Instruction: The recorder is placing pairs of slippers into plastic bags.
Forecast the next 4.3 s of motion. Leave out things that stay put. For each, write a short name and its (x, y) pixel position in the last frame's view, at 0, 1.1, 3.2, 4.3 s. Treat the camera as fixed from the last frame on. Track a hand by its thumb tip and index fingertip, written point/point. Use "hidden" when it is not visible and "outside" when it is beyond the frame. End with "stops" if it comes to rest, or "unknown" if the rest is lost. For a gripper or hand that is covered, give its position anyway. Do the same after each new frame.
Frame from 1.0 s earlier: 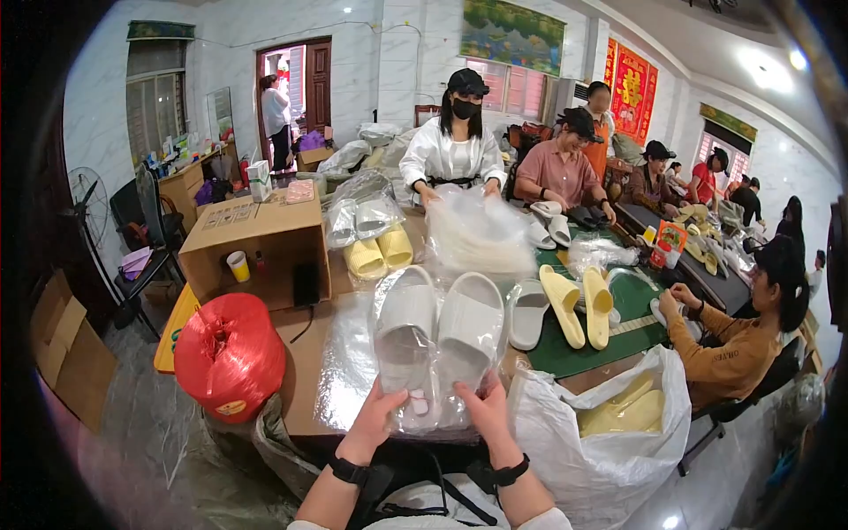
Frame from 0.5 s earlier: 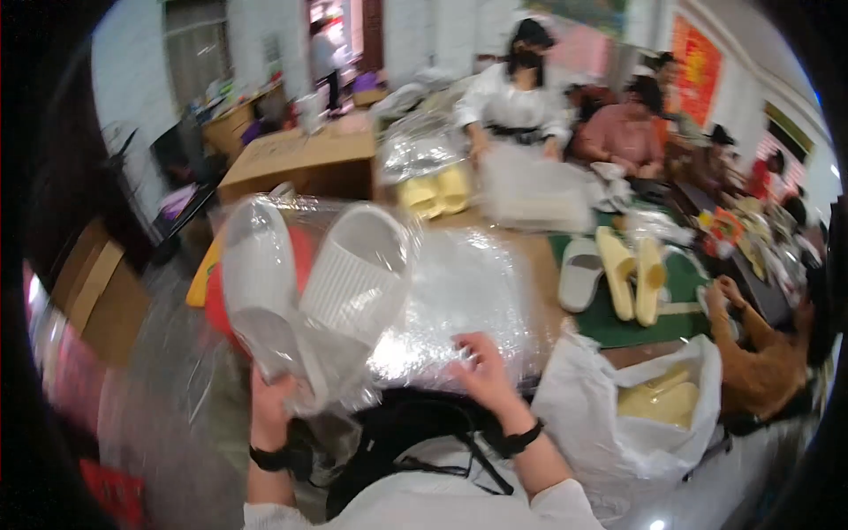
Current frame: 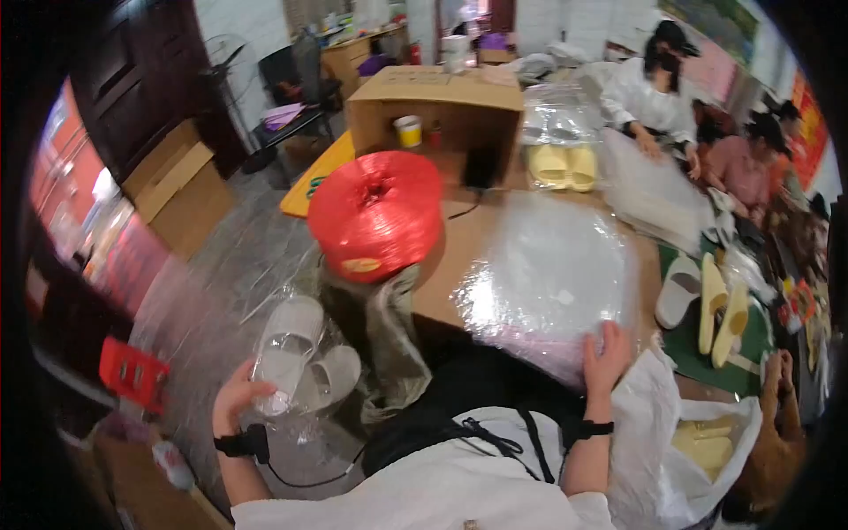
pair of yellow slippers: (722, 313) (722, 313) (606, 256) (513, 278)
left hand: (269, 392)/(265, 361) (358, 363)/(360, 365) (515, 348)/(519, 318) (509, 347)/(520, 319)
right hand: (586, 338)/(604, 325) (580, 338)/(594, 322) (585, 326)/(601, 308) (513, 283)/(524, 281)

